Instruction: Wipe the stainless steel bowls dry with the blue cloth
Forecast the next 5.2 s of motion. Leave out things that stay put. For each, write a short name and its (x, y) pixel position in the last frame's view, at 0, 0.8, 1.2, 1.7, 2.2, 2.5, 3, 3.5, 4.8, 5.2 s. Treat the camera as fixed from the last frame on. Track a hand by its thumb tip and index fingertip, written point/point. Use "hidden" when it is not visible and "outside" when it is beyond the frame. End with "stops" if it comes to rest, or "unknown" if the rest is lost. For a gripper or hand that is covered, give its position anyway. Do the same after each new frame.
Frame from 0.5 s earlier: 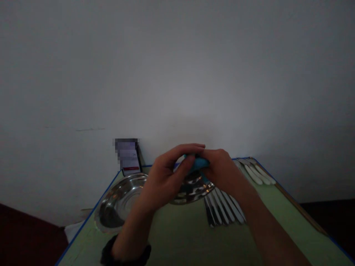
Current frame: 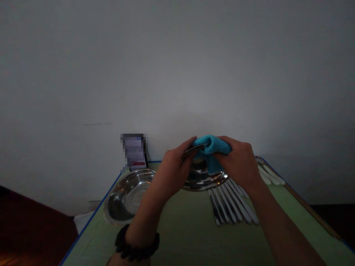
stainless steel bowl: (202, 168) (200, 153) (204, 174) (198, 142) (200, 169) (201, 165) (197, 148) (201, 158) (191, 182) (193, 173)
blue cloth: (214, 151) (222, 145) (203, 153) (222, 142) (210, 151) (212, 148) (216, 143) (220, 152) (209, 165) (207, 157)
left hand: (197, 152)/(199, 137) (187, 146)/(189, 142) (189, 161)/(190, 163) (184, 140)/(185, 137) (189, 154)/(193, 152) (189, 150)/(190, 150) (183, 143)/(183, 146) (193, 155)/(190, 163) (183, 160)/(185, 168) (181, 152)/(184, 157)
right hand: (211, 150)/(208, 141) (220, 144)/(216, 138) (208, 156)/(198, 151) (222, 134)/(219, 127) (210, 152)/(203, 143) (209, 148)/(208, 140) (217, 136)/(214, 135) (218, 148)/(214, 140) (202, 157)/(209, 153) (204, 145)/(212, 143)

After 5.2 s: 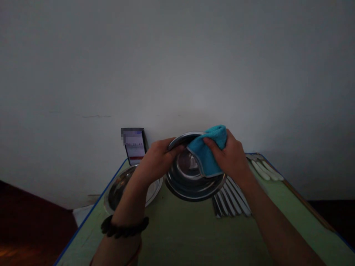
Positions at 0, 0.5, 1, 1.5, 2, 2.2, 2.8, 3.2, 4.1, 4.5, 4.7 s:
stainless steel bowl: (195, 167) (198, 147) (189, 177) (186, 179) (190, 150) (191, 146) (195, 185) (189, 151) (188, 182) (186, 184) (190, 182)
blue cloth: (209, 151) (218, 146) (208, 161) (207, 164) (215, 146) (214, 148) (214, 167) (212, 148) (206, 165) (205, 167) (206, 164)
left hand: (184, 146)/(186, 151) (184, 143)/(185, 147) (196, 155)/(198, 153) (196, 152)/(194, 149) (177, 128)/(173, 126) (173, 127)/(171, 126) (198, 154)/(189, 165) (176, 128)/(175, 127) (197, 148)/(188, 157) (199, 150)/(193, 156) (199, 147)/(195, 153)
right hand: (207, 138)/(214, 137) (217, 137)/(222, 134) (201, 157)/(207, 153) (199, 155)/(207, 154) (217, 132)/(218, 127) (218, 131)/(218, 129) (205, 155)/(209, 153) (216, 132)/(217, 133) (199, 155)/(204, 151) (198, 156)/(205, 154) (199, 153)/(207, 151)

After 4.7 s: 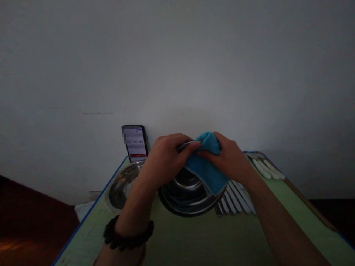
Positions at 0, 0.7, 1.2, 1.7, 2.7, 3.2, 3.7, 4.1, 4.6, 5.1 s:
stainless steel bowl: (191, 180) (198, 150) (193, 151) (194, 179) (198, 140) (205, 174) (195, 116) (206, 153) (207, 174) (192, 128)
blue cloth: (207, 162) (217, 144) (213, 151) (212, 165) (217, 144) (213, 155) (207, 142) (223, 148) (212, 153) (205, 146)
left hand: (201, 145)/(197, 150) (181, 124)/(181, 125) (178, 124)/(180, 129) (201, 148)/(192, 159) (182, 128)/(183, 130) (198, 157)/(202, 162) unknown
right hand: (200, 151)/(208, 148) (215, 129)/(222, 130) (211, 138)/(215, 131) (203, 155)/(211, 150) (218, 134)/(220, 128) (207, 151)/(211, 149) (215, 130)/(218, 126) (222, 140)/(220, 140) (211, 149)/(204, 145) (210, 136)/(209, 139)

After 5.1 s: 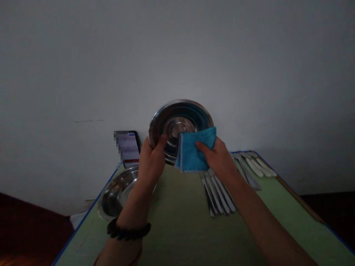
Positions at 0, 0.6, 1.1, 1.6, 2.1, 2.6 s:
stainless steel bowl: (181, 133) (196, 148) (195, 164) (193, 129) (193, 155) (194, 132)
blue cloth: (196, 149) (216, 134) (202, 147) (208, 143) (212, 146) (209, 141)
left hand: (167, 134)/(168, 131) (196, 160)/(190, 151) (187, 167)/(187, 167) (189, 145)/(189, 148) (187, 157)/(188, 156) (184, 140)/(181, 129)
right hand: (199, 140)/(199, 142) (222, 141)/(207, 123) (206, 150)/(194, 139) (211, 134)/(208, 136) (211, 140)/(208, 143) (211, 133)/(208, 133)

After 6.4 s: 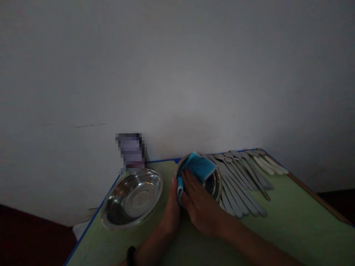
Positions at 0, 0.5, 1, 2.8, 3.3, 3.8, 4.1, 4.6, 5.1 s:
stainless steel bowl: hidden (188, 178) (188, 183) (185, 174) (192, 177) (201, 191) (204, 194) (188, 174) (209, 198)
blue cloth: (196, 171) (187, 173) (189, 176) (193, 166) (197, 169) (200, 178) (205, 176) (202, 173) (212, 180)
right hand: (181, 195)/(180, 174) (189, 196)/(185, 186) (179, 199)/(179, 181) (202, 171)/(207, 169) (214, 168)/(208, 156) (198, 173)/(205, 158) (204, 166)/(209, 163) (206, 164)/(206, 162) (214, 168)/(205, 158)

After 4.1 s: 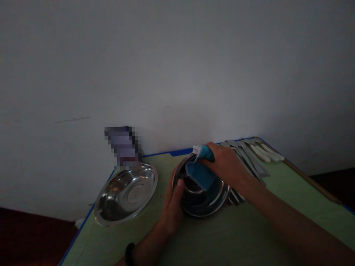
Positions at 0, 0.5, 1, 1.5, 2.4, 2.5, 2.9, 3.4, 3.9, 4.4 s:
stainless steel bowl: (200, 185) (183, 167) (204, 190) (186, 144) (181, 161) (179, 144) (181, 141) (185, 164) (173, 132) (188, 161)
blue cloth: (201, 168) (198, 164) (208, 171) (194, 137) (193, 148) (195, 137) (199, 141) (198, 149) (191, 145) (208, 151)
left hand: (180, 178)/(182, 164) (174, 175)/(172, 167) (185, 180)/(187, 165) (173, 129)/(177, 119) (167, 140)/(169, 150) (159, 130)/(162, 131) (170, 132)/(166, 135) (178, 135)/(176, 114) (148, 118)/(140, 98) (181, 132)/(185, 127)
right hand: (200, 157)/(205, 154) (202, 155)/(202, 153) (209, 159)/(200, 150) (194, 128)/(207, 110) (190, 133)/(195, 135) (196, 125)/(200, 130) (198, 136)/(197, 132) (191, 136)/(192, 135) (192, 133)/(189, 132) (205, 140)/(204, 143)

